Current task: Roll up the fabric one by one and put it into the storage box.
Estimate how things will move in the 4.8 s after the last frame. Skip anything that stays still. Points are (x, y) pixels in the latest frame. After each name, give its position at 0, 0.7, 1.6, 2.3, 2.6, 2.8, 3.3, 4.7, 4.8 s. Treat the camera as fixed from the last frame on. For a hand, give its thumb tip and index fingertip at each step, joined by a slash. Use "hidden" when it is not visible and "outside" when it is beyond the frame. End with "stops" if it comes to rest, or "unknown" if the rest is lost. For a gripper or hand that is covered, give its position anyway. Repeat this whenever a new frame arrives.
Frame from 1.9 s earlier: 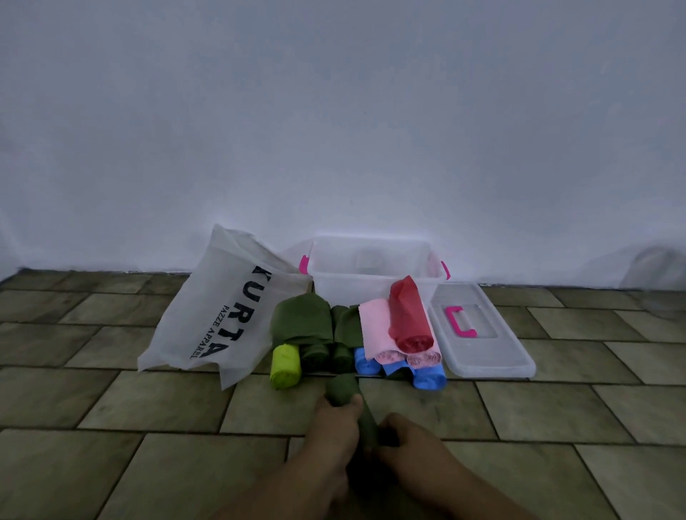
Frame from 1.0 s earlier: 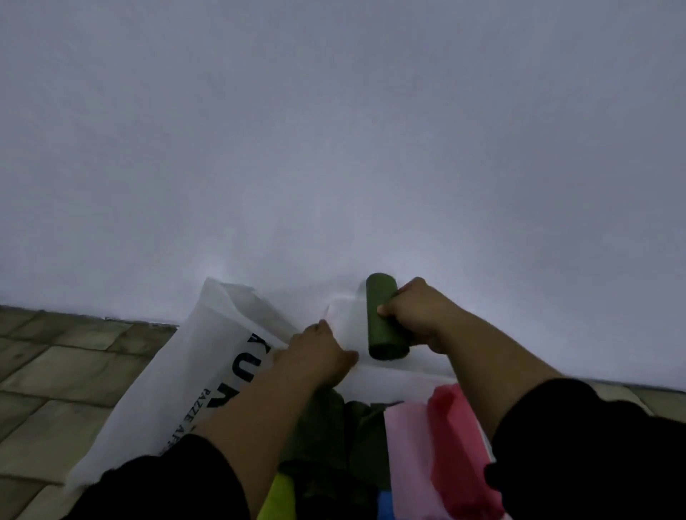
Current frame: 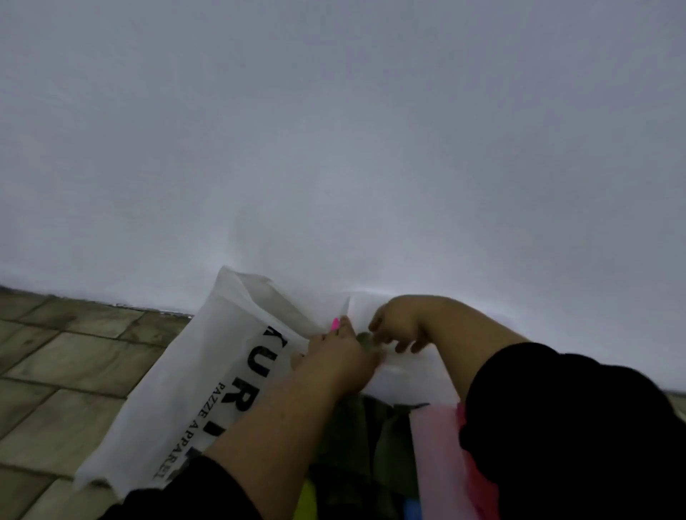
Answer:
red fabric roll: (475, 477) (511, 470) outside outside outside outside outside outside outside
left hand: (379, 347)/(343, 313) outside outside outside outside outside outside outside outside
right hand: (377, 336)/(380, 332) (500, 453)/(528, 448) outside outside outside outside outside outside outside

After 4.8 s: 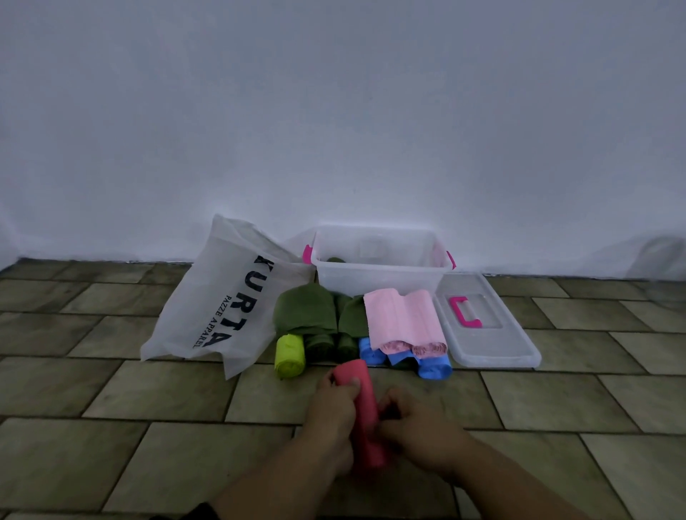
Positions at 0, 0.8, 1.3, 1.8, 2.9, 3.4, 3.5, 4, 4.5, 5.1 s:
red fabric roll: (363, 413) (385, 244) (351, 262) stops
pink fabric roll: (424, 322) (424, 322) (424, 322) (424, 322) (361, 401) (379, 399) (375, 407) (369, 424) (380, 424) (388, 405)
left hand: (357, 379)/(345, 372) (340, 258)/(318, 249) (343, 258)/(312, 238) (349, 276)/(329, 252) (332, 310)/(339, 311) (380, 351)/(380, 373) (382, 351)/(381, 376) (381, 357)/(376, 379) (383, 402)/(384, 379) (382, 428)/(381, 393)
right hand: (373, 427)/(378, 423) (386, 242)/(391, 244) (361, 276)/(364, 281) (410, 270)/(419, 269) (376, 451)/(364, 413) (341, 424)/(357, 379) (342, 434)/(360, 381) (367, 453)/(378, 398) (386, 426)/(373, 402) (395, 416)/(387, 382)

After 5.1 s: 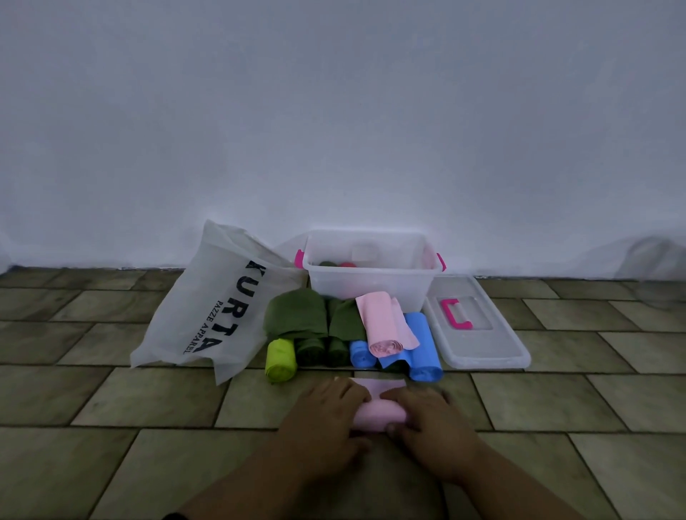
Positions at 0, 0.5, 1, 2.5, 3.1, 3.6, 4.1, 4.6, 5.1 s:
pink fabric roll: (377, 409) (363, 393) (368, 432) (366, 270) stops
pink fabric roll: (385, 323) (385, 323) (385, 323) (385, 323) (379, 320) (357, 416) (369, 404) (362, 402) (360, 415)
left hand: (371, 431)/(371, 396) (352, 388)/(318, 357) (363, 392)/(348, 373) (342, 262)/(306, 244) (353, 425)/(348, 374) (356, 357)/(364, 351) (381, 365)/(386, 384) (371, 362)/(370, 381) (372, 361)/(369, 385)
right hand: (384, 419)/(376, 385) (372, 409)/(379, 382) (365, 428)/(372, 419) (374, 273)/(367, 263) (369, 328)/(389, 308) (376, 432)/(362, 390) (356, 492)/(357, 423) (339, 436)/(345, 389) (367, 438)/(355, 385)

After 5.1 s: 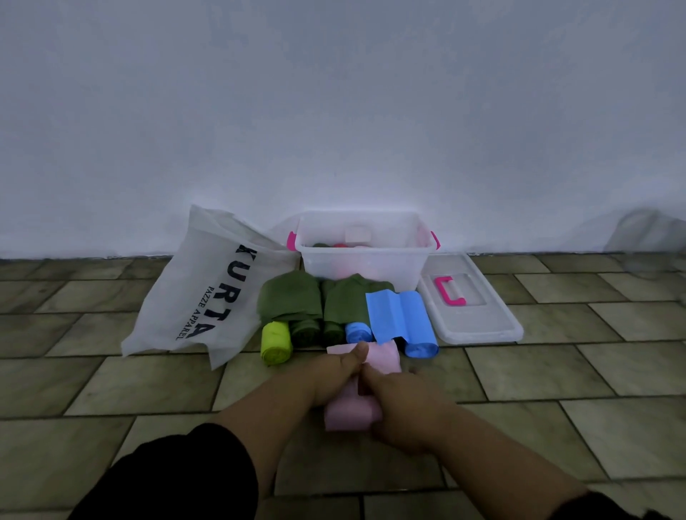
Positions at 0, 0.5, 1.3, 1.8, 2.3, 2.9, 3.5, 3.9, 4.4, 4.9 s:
pink fabric roll: (357, 392) (363, 383) (367, 388) (354, 385) (366, 392) (398, 211) (370, 246) (382, 245) stops
blue fabric roll: (403, 319) (403, 319) (403, 319) (403, 319) (403, 319) (403, 319) (403, 319) (403, 319) (407, 327) (364, 339)
left hand: (368, 339)/(365, 363) (356, 379)/(362, 362) (367, 402)/(363, 376) (353, 380)/(323, 369) (366, 363)/(344, 342) (337, 238)/(299, 222) (334, 241)/(300, 226) (336, 240)/(305, 219) (354, 394)/(342, 350) (358, 324)/(389, 348)
right hand: (365, 413)/(351, 364) (356, 398)/(353, 383) (369, 401)/(364, 366) (362, 387)/(370, 389) (365, 396)/(364, 388) (394, 209)/(401, 209) (377, 260)/(382, 257) (401, 231)/(402, 230) (399, 330)/(423, 325) (374, 374)/(376, 330)

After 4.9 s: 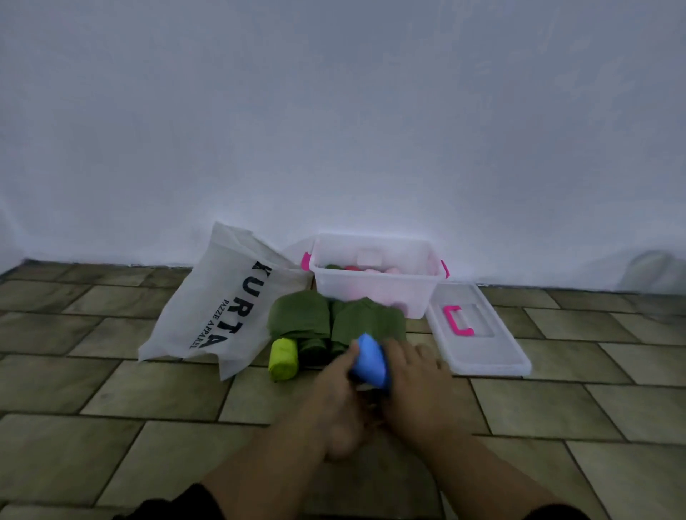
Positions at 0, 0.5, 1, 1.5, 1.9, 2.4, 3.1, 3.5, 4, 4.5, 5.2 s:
blue fabric roll: (370, 361) (368, 417) (368, 410) (361, 391) (356, 407) (354, 432) (350, 404) (350, 415) (360, 393) (360, 409) (363, 402)
left hand: (365, 346)/(394, 372) (337, 331)/(335, 320) (367, 378)/(371, 378) (344, 357)/(351, 343) (348, 352)/(349, 325) (363, 390)/(357, 367) (383, 365)/(380, 388) (382, 363)/(375, 390) (360, 429)/(364, 396) (356, 405)/(357, 394) (353, 389)/(353, 380)
right hand: (378, 398)/(382, 353) (381, 437)/(355, 391) (347, 423)/(365, 381) (347, 417)/(363, 365) (342, 442)/(355, 401) (346, 493)/(356, 433) (360, 441)/(347, 389) (367, 448)/(352, 417) (361, 435)/(352, 407) (377, 422)/(365, 401) (366, 415)/(364, 382)

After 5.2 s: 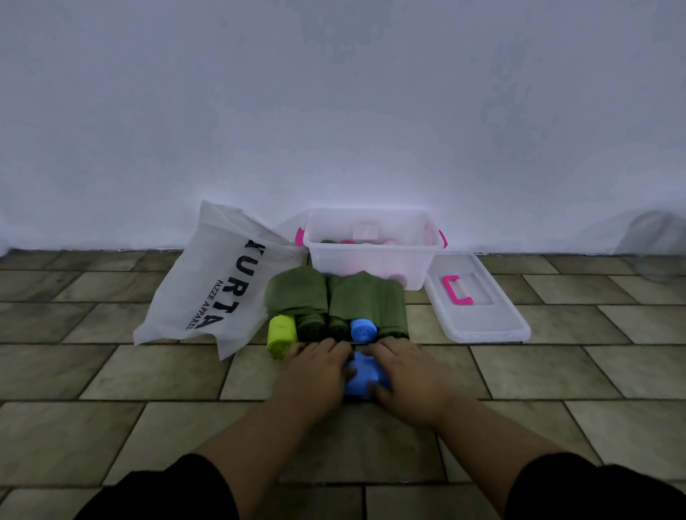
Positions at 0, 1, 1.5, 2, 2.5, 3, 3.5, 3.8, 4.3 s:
blue fabric roll: (363, 374) (364, 380) (415, 216) (409, 263) (397, 248) (408, 247) stops
dark green fabric roll: (373, 301) (373, 301) (373, 301) (373, 301) (373, 301) (373, 301) (380, 323) (403, 294) (353, 372)
left hand: (354, 361)/(352, 353) (358, 343)/(349, 335) (344, 234)/(311, 215) (343, 241)/(310, 222) (342, 241)/(310, 224) (351, 269)/(332, 246) (350, 396)/(339, 354) (399, 337)/(400, 344) (333, 289)/(335, 285)
right hand: (367, 386)/(363, 354) (363, 377)/(372, 367) (417, 210)/(428, 204) (399, 245)/(403, 245) (400, 252)/(406, 250) (399, 255)/(406, 256) (385, 339)/(401, 340) (417, 312)/(439, 294) (372, 391)/(361, 356)

